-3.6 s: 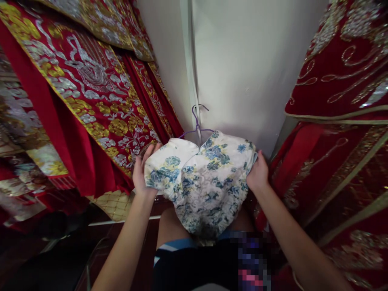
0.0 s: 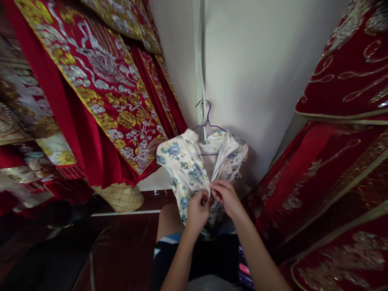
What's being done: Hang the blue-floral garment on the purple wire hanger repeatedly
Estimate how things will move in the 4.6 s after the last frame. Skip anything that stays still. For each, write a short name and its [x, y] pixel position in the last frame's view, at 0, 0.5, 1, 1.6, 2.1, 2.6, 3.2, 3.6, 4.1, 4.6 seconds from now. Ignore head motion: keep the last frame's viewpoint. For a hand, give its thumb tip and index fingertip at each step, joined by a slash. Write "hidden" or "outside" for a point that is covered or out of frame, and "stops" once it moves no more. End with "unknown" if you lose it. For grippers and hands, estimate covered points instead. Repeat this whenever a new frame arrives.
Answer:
white blue-floral garment: [200, 174] [197, 173] [206, 179] [216, 171] [215, 186] [222, 217] [220, 216] [203, 193] [204, 197] [204, 183]
left hand: [210, 200]/[211, 201] [208, 197]/[210, 196] [207, 141]/[207, 144] unknown
right hand: [210, 183]/[213, 190] [210, 142]/[212, 147] [208, 146]/[212, 152] [209, 170]/[213, 175] [228, 190]/[233, 197] [228, 185]/[216, 196] [240, 223]/[233, 214] [218, 161]/[215, 156] [218, 158]/[218, 163] [229, 155]/[229, 159]

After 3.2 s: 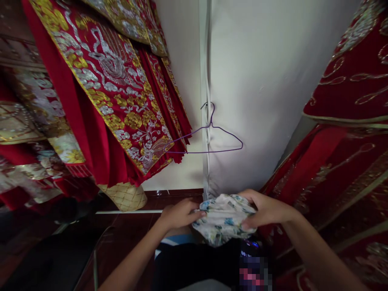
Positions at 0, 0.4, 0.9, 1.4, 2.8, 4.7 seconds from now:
white blue-floral garment: [223, 218] [206, 194] [207, 198] [207, 185] [216, 176] [221, 174]
left hand: [207, 215]/[197, 222] [182, 200]/[180, 193] [177, 207]/[170, 218] [171, 167]/[168, 175] [188, 136]/[187, 138] [187, 166]/[184, 170]
right hand: [244, 226]/[236, 217] [221, 162]/[219, 157] [222, 159]/[221, 164] [233, 156]/[233, 161] [262, 146]/[260, 145] [280, 123]/[255, 129]

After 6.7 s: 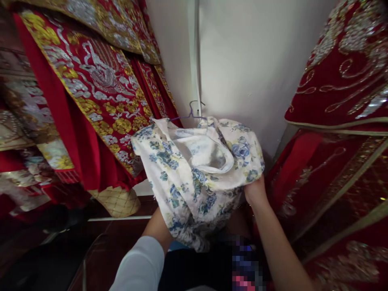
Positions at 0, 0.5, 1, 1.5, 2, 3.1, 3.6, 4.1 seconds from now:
white blue-floral garment: [199, 178] [209, 191] [194, 182] [190, 181] [198, 177] [190, 176] [205, 188] [218, 214]
purple wire hanger: [191, 125] [201, 141] [195, 145] stops
right hand: [241, 167]/[243, 156] [248, 193]/[245, 194] [210, 191]/[209, 195] [205, 195]/[206, 205] [201, 176]/[201, 183] [201, 170]/[204, 175] [217, 192]/[220, 200] [223, 191]/[212, 201]

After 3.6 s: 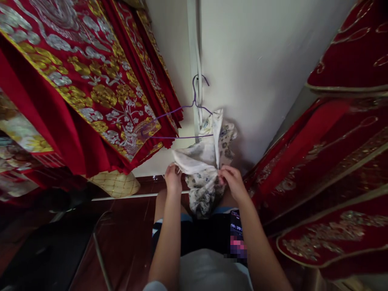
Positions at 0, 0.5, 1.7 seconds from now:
white blue-floral garment: [205, 168] [219, 193] [191, 166]
left hand: [175, 163]/[174, 166] [226, 182]/[227, 185] [164, 162]/[161, 165]
right hand: [218, 172]/[221, 179] [224, 171]/[213, 180] [215, 140]/[214, 142]

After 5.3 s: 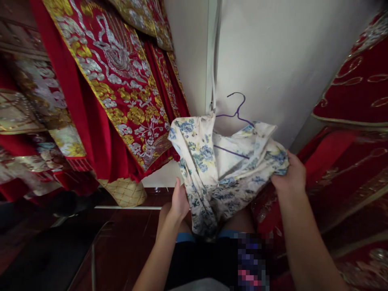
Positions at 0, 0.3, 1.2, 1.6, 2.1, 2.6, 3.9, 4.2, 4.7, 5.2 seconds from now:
white blue-floral garment: [215, 176] [207, 175] [206, 175] [203, 177] [211, 172] [211, 173] [225, 171] [224, 180] [224, 221] [236, 229]
purple wire hanger: [235, 129] [214, 138] [222, 137] stops
left hand: [179, 178]/[192, 176] [197, 190]/[193, 180] [206, 204]/[204, 196] [192, 201]/[176, 193] [219, 202]/[221, 207] [219, 199]/[218, 199] unknown
right hand: [281, 151]/[277, 148] [260, 149]/[256, 149] [216, 197]/[219, 205] [220, 198]/[225, 209] [219, 190]/[221, 199] [221, 133]/[222, 140] [224, 190]/[227, 197] [228, 194]/[233, 202] [219, 202]/[213, 203] [246, 184]/[244, 200]

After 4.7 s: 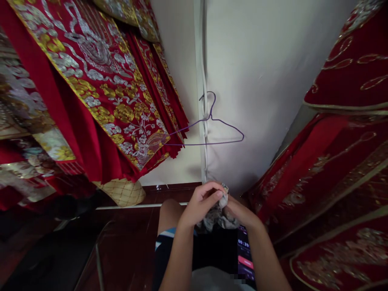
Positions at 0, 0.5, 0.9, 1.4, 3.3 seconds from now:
white blue-floral garment: [219, 214] [232, 220] [215, 190] [199, 176] [212, 170]
purple wire hanger: [207, 131] [207, 131] [207, 131] [207, 131] [213, 122]
left hand: [224, 193]/[224, 195] [216, 210]/[212, 218] [181, 192]/[178, 193] [171, 165]/[173, 170] [152, 148]/[171, 141]
right hand: [215, 195]/[209, 197] [239, 176]/[239, 192] [228, 164]/[231, 160] [220, 147]/[222, 151] [270, 138]/[247, 142]

